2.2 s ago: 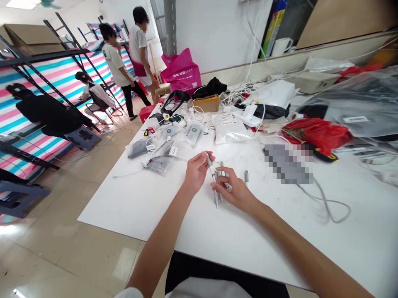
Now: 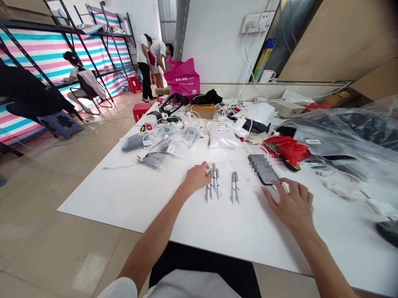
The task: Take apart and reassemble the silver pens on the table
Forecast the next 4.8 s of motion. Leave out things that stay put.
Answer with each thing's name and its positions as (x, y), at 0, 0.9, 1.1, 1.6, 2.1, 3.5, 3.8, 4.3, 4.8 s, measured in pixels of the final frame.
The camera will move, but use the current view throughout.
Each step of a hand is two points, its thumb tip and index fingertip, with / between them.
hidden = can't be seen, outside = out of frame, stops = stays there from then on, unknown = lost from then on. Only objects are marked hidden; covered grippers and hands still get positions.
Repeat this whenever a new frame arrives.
silver-white pen (main barrel): (215, 177) (217, 169) (218, 165) (212, 160) (227, 170) (220, 173) (220, 171) (222, 175) (224, 175)
grey pen grip section: (214, 167) (217, 159) (207, 151) (203, 150) (218, 158) (213, 166) stops
left hand: (212, 176)/(210, 171) (219, 162)/(218, 164) (207, 151)/(210, 151) (203, 150)/(205, 148) (222, 160)/(219, 161) (221, 168)/(218, 162) (220, 167)/(219, 169) (223, 172)/(221, 171) (224, 171)/(223, 167)
right hand: (266, 189)/(271, 182) (266, 188)/(272, 182) (265, 188)/(275, 179) (265, 189)/(278, 179) (239, 182)/(240, 175) (224, 178)/(219, 176) (224, 178)/(219, 172) (223, 179)/(221, 176) (224, 178)/(221, 178)

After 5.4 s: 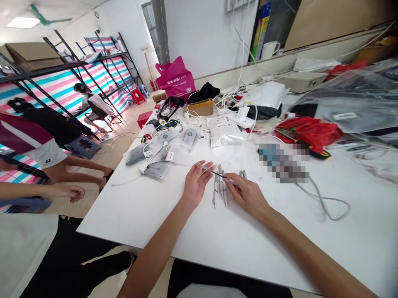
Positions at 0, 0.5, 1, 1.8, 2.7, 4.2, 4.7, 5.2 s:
silver-white pen (main barrel): (231, 180) (241, 181) (247, 184) (244, 198) (246, 198) (250, 198) (248, 199) (247, 200)
grey pen grip section: (206, 168) (198, 165) (225, 176) (221, 185) (221, 184) (227, 181) (225, 184) (224, 184)
thin dark pen refill: (219, 175) (232, 171) (245, 175) hidden hidden hidden hidden hidden
left hand: (200, 163)/(204, 162) (193, 161)/(197, 158) (226, 183)/(233, 178) (205, 164)/(230, 169) (203, 164)/(229, 169) (218, 174)/(230, 172) (210, 168)/(230, 168) (215, 171)/(233, 171)
right hand: (227, 182)/(223, 178) (234, 179)/(237, 180) (228, 181)/(227, 177) (227, 189)/(223, 186) (228, 188)/(224, 184) (231, 185)/(227, 179) (229, 187)/(227, 183) (227, 189)/(226, 184)

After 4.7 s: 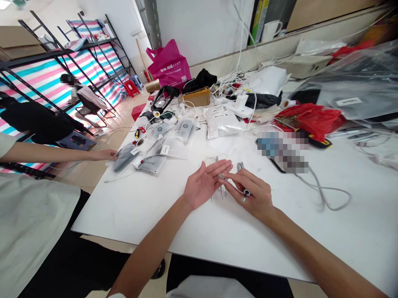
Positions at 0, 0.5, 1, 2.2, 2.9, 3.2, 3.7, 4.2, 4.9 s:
silver-white pen (main barrel): (246, 193) (245, 194) (242, 169) (237, 175) (236, 175) (233, 176) (228, 176) (223, 177) (237, 165)
grey pen grip section: (222, 177) (221, 178) (197, 165) (201, 168) (198, 174) hidden hidden hidden (199, 164)
thin dark pen refill: hidden hidden (235, 162) (227, 170) (221, 168) (220, 172) (220, 175) (219, 176) (199, 158)
left hand: (205, 161)/(227, 160) (211, 164)/(231, 164) (203, 160)/(205, 164) (216, 168)/(217, 168) (211, 168)/(217, 164) (218, 177)/(224, 167) (217, 176)/(217, 176) (218, 178)/(219, 178) (207, 162)/(211, 161)
right hand: (226, 181)/(223, 177) (224, 182)/(223, 178) (233, 169)/(233, 168) (228, 173)/(225, 172) (229, 174)/(225, 170) (226, 176)/(224, 173) (226, 178)/(225, 176) (227, 178)/(223, 176) (234, 168)/(233, 158)

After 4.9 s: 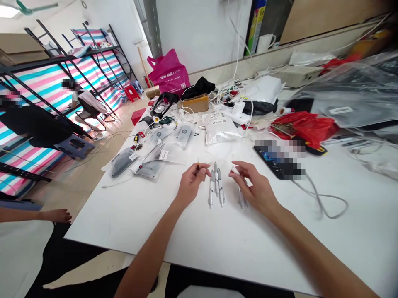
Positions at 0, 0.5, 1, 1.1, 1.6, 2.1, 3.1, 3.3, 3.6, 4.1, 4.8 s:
silver-white pen (main barrel): (236, 171) (235, 167) (232, 165) (233, 165) (227, 178) (225, 180) (243, 172) (250, 175) (228, 191) (223, 191) (244, 174)
grey pen grip section: (197, 171) (202, 178) (197, 182) (198, 182) (196, 183) (198, 183) (204, 188) (204, 187) (206, 189) (207, 190) (200, 186)
thin dark pen refill: (198, 164) (195, 167) (193, 167) (194, 167) (192, 169) (197, 172) (202, 175) (201, 174) (204, 175) (206, 175) (197, 172)
small white pen plunger: hidden hidden hidden hidden hidden hidden (219, 175) (215, 171) (216, 173) (217, 177) (209, 171)
left hand: (205, 169)/(209, 167) (200, 167)/(209, 173) (197, 164)/(206, 164) (200, 166)/(208, 162) (206, 176)/(208, 161) (210, 173)/(214, 168) (214, 176)/(217, 173) (211, 173)/(214, 172) (211, 172)/(218, 175) (214, 174)/(220, 178) (207, 169)/(210, 174)
right hand: (232, 175)/(231, 164) (235, 171)/(232, 164) (231, 173)/(231, 166) (231, 174)/(231, 167) (224, 180)/(222, 174) (222, 184)/(222, 177) (237, 174)/(239, 170) (241, 177)/(244, 172) (222, 191)/(217, 185) (221, 192)/(214, 187) (238, 176)/(238, 171)

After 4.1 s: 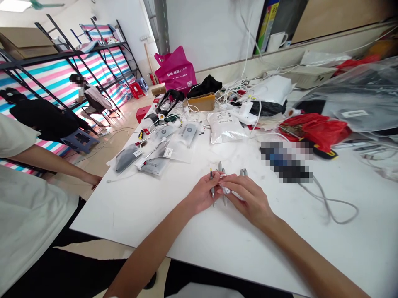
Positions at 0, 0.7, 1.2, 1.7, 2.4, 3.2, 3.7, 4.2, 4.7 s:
silver-white pen (main barrel): (228, 190) (251, 174) (244, 179) (231, 188) (231, 189) (236, 190) (228, 191) (254, 174) (249, 177)
grey pen grip section: (212, 189) (205, 184) (205, 184) (212, 189) (213, 190) (212, 191) (212, 190) stops
thin dark pen refill: (211, 174) (203, 171) (202, 169) (211, 175) (211, 175) (211, 176) (211, 175) (208, 173) (207, 173)
small white pen plunger: (223, 176) (214, 169) (215, 168) (223, 175) (223, 175) (225, 176) (223, 176) stops
left hand: (220, 173)/(225, 177) (212, 168)/(216, 173) (211, 167)/(215, 170) (220, 172)/(226, 176) (220, 172)/(225, 176) (222, 175)/(227, 178) (220, 172)/(226, 176) (218, 172)/(223, 176) (218, 171)/(223, 175)
right hand: (227, 191)/(220, 186) (245, 176)/(245, 171) (234, 180)/(232, 172) (227, 191)/(219, 182) (227, 191)/(219, 185) (229, 188)/(221, 180) (228, 191)/(221, 183) (244, 177)/(239, 176) (235, 178)/(234, 175)

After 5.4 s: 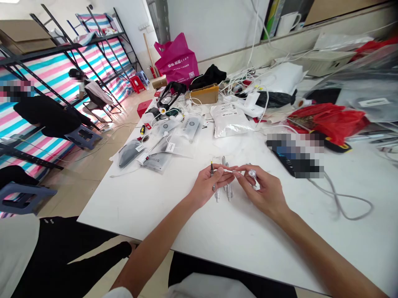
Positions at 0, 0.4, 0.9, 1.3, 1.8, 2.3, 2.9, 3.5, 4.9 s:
silver-white pen (main barrel): (254, 178) (250, 178) (244, 182) (240, 187) (250, 191) (242, 193) (243, 197) (242, 196) (247, 200)
small white pen plunger: (229, 171) (229, 173) (233, 175) (235, 177) (239, 180) (229, 180) (227, 181) (227, 181) (229, 175)
left hand: (223, 167)/(230, 171) (225, 169)/(230, 172) (222, 167)/(233, 165) (226, 171)/(236, 168) (224, 170)/(232, 166) (229, 171)/(239, 169) (225, 168)/(236, 166) (228, 170)/(237, 168) (229, 172)/(232, 176)
right hand: (236, 174)/(235, 171) (235, 176)/(232, 172) (237, 179)/(232, 176) (237, 182)/(228, 178) (236, 181)/(233, 177) (234, 184)/(228, 178) (233, 185)/(227, 182) (231, 186)/(226, 181) (236, 182)/(232, 176)

